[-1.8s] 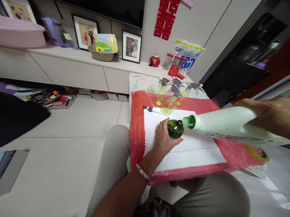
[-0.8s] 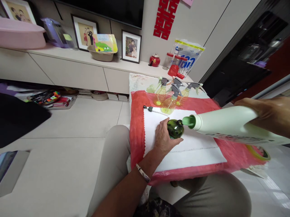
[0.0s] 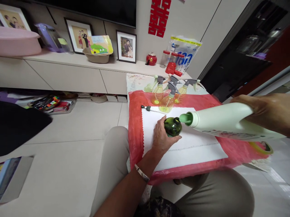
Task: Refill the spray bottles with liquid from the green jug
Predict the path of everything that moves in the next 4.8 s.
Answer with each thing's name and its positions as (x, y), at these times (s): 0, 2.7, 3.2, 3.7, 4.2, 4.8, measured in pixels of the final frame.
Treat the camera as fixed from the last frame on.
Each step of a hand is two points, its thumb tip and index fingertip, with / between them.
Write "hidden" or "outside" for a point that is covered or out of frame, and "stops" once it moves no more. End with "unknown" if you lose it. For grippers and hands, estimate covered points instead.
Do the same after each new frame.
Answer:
pale green detergent jug: (230, 122) (224, 107) stops
round dark green bottle: (173, 127) (181, 128) stops
black pump head with tube: (148, 108) (149, 109) (152, 92) (195, 94) (184, 117) (179, 116)
left hand: (180, 137)/(166, 116) (142, 109)/(145, 107) (143, 83)/(137, 78) (186, 84)/(189, 78) (180, 110)/(186, 105) (176, 122)/(174, 112)
right hand: (243, 118)/(233, 107) (240, 120)/(241, 112) unknown

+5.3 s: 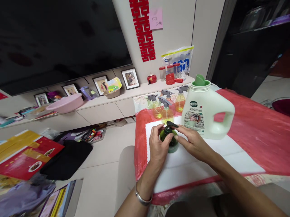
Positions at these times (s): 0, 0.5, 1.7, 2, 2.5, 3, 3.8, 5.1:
left hand: (170, 133)/(165, 125) (169, 132)/(168, 127) (174, 134)/(162, 121) (170, 134)/(161, 121) stops
right hand: (176, 135)/(167, 127) (177, 135)/(171, 122) (179, 135)/(172, 121) (180, 135)/(173, 121) (180, 136)/(173, 120) (179, 136)/(174, 120) (179, 136)/(174, 120) (180, 135)/(173, 125)

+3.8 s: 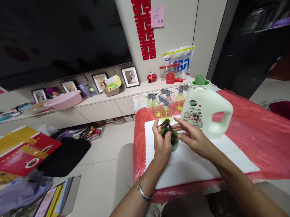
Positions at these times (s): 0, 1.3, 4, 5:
round dark green bottle: (171, 138) (169, 138) (224, 93) hidden
black pump head with tube: (167, 125) (168, 126) (227, 83) hidden
right hand: (178, 134)/(173, 119) (179, 134)/(172, 124) (228, 92)/(240, 87) (185, 86)/(188, 86)

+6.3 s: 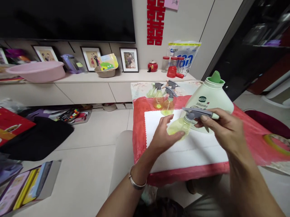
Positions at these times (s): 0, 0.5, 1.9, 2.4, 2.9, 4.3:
clear yellow spray bottle: (179, 127) (179, 129) (179, 129) (178, 131) (176, 132) (175, 141)
grey trigger spray head: (198, 115) (187, 119) (182, 117) (193, 112) (266, 87) (160, 121)
left hand: (182, 132)/(174, 116) (184, 133)/(180, 124) (180, 130)/(179, 125) (184, 133)/(177, 124) (180, 135)/(174, 123) (180, 138)/(175, 125)
right hand: (201, 117)/(200, 114) (191, 121)/(191, 115) (174, 128)/(179, 120) (187, 122)/(204, 106) (252, 105)/(283, 77) (235, 119)/(242, 112)

